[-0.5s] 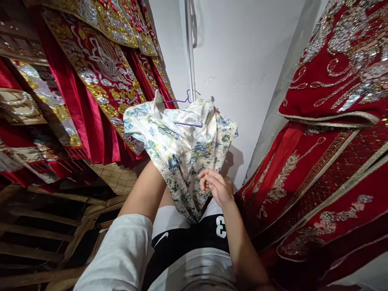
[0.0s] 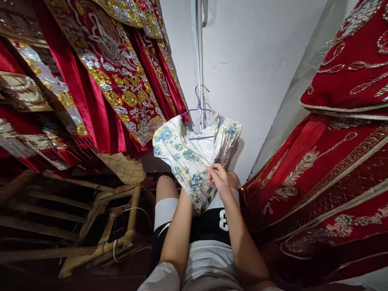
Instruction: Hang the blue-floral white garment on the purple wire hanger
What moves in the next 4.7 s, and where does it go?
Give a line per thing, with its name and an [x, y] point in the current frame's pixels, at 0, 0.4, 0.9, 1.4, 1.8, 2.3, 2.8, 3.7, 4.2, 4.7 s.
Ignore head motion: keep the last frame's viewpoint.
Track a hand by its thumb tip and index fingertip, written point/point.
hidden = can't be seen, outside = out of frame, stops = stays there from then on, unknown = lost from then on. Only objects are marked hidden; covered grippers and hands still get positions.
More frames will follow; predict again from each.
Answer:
blue-floral white garment: [196, 158] [197, 158] [197, 157] [203, 153] [199, 151] [198, 154] [192, 156] [202, 180] [201, 186] [196, 174]
right hand: [208, 167]/[211, 170] [202, 166]/[205, 172] [201, 170]/[202, 177] [203, 159]/[205, 165] [206, 116]/[206, 120] [201, 119]/[204, 127] [199, 154]/[201, 161] [197, 168]/[196, 169] [204, 165]/[201, 162] [209, 138]/[204, 134]

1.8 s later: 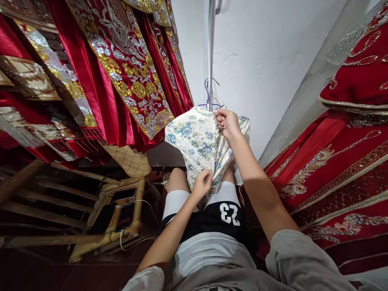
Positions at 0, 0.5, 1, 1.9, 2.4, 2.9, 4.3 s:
blue-floral white garment: [206, 147] [206, 150] [200, 151] [210, 176] [209, 181] [202, 170] [209, 160]
purple wire hanger: [208, 110] [208, 110] [208, 110] [208, 110] [208, 110] [208, 110] [216, 116]
left hand: [212, 178]/[212, 179] [211, 116]/[211, 117] unknown
right hand: [215, 111]/[216, 116] [211, 114]/[214, 123] [207, 150]/[209, 157] [205, 163]/[204, 164] [212, 161]/[209, 158] [215, 134]/[211, 130] [232, 130]/[237, 111]

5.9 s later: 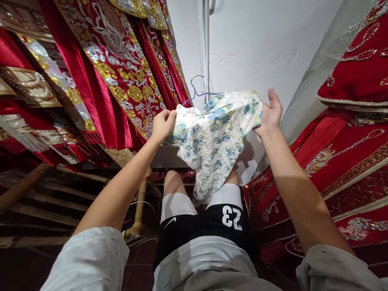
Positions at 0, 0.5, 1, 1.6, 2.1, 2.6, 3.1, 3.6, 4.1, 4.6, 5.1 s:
blue-floral white garment: [213, 139] [154, 186] [202, 150] [196, 144] [200, 156] [201, 152] [202, 153] [203, 153] [206, 150] [203, 147] [206, 151]
purple wire hanger: [209, 101] [164, 154] [218, 114] [199, 99] [202, 119] stops
left hand: [174, 112]/[173, 119] [169, 115]/[186, 127] [174, 137]/[189, 140] [183, 154]/[178, 152] [189, 168]/[183, 163] [192, 173]/[188, 168] [195, 175]/[189, 169] [199, 177]/[192, 170] [209, 176]/[205, 167] [209, 174]/[210, 176] [206, 124]/[209, 118]
right hand: [261, 89]/[241, 99] [200, 163]/[195, 125] [235, 133]/[243, 112] [222, 119]/[230, 94] [223, 136]/[227, 114] [204, 160]/[204, 170] [206, 157]/[209, 163] [208, 159]/[210, 165] [211, 172]/[211, 178] [217, 118]/[216, 121] [210, 116]/[211, 123]

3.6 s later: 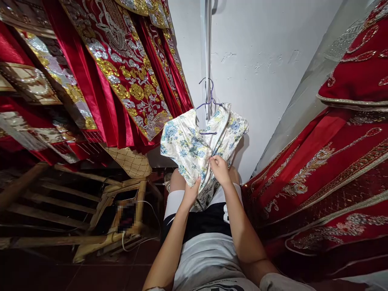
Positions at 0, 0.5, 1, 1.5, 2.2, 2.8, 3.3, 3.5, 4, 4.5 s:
blue-floral white garment: [204, 152] [207, 149] [205, 146] [208, 150] [207, 148] [208, 179] [208, 169] [208, 163] [204, 164] [203, 158]
purple wire hanger: [206, 117] [206, 117] [206, 117] [206, 117] [206, 117] [206, 117] [206, 117] [206, 117] [206, 117] [216, 119]
left hand: [200, 176]/[193, 169] [210, 175]/[207, 166] [211, 172]/[212, 175] [209, 123]/[211, 117] [170, 139]/[171, 147] [213, 149]/[215, 151] [204, 161]/[203, 163] [197, 161]/[191, 167] [179, 145]/[174, 151] [177, 129]/[170, 134]
right hand: [210, 158]/[211, 164] [213, 171]/[213, 177] [219, 117]/[218, 120] [212, 115]/[213, 122] [208, 152]/[207, 158] [218, 145]/[208, 155] [209, 145]/[209, 145] [213, 126]/[209, 122] [226, 137]/[227, 139] [222, 141]/[221, 142]

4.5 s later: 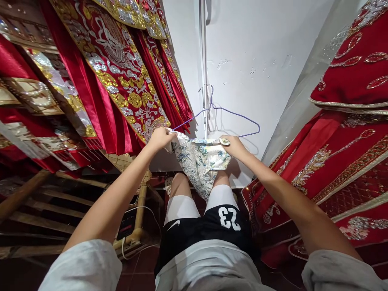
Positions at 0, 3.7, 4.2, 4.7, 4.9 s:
blue-floral white garment: [202, 162] [198, 160] [202, 156] [207, 155] [206, 151]
purple wire hanger: [213, 123] hidden [204, 123] stops
right hand: [220, 145]/[219, 146] [211, 163]/[216, 172] [208, 166]/[209, 176] [207, 169]/[206, 175] [207, 140]/[208, 146]

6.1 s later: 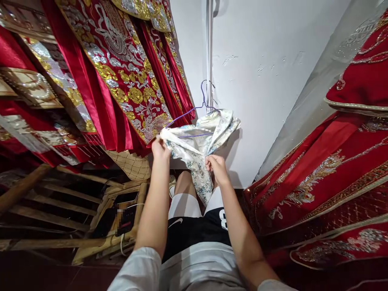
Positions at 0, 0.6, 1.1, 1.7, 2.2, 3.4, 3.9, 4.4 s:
blue-floral white garment: [202, 150] [206, 176] [209, 186] [197, 164] [206, 163] [209, 154] stops
purple wire hanger: [202, 120] [202, 120] [202, 120] [202, 120] [211, 124] [207, 118] [206, 117] [205, 114]
right hand: [208, 158]/[207, 164] [214, 161]/[210, 168] [210, 165]/[209, 164] [225, 140]/[218, 138] [230, 142]/[223, 142] [241, 127]/[248, 131] unknown

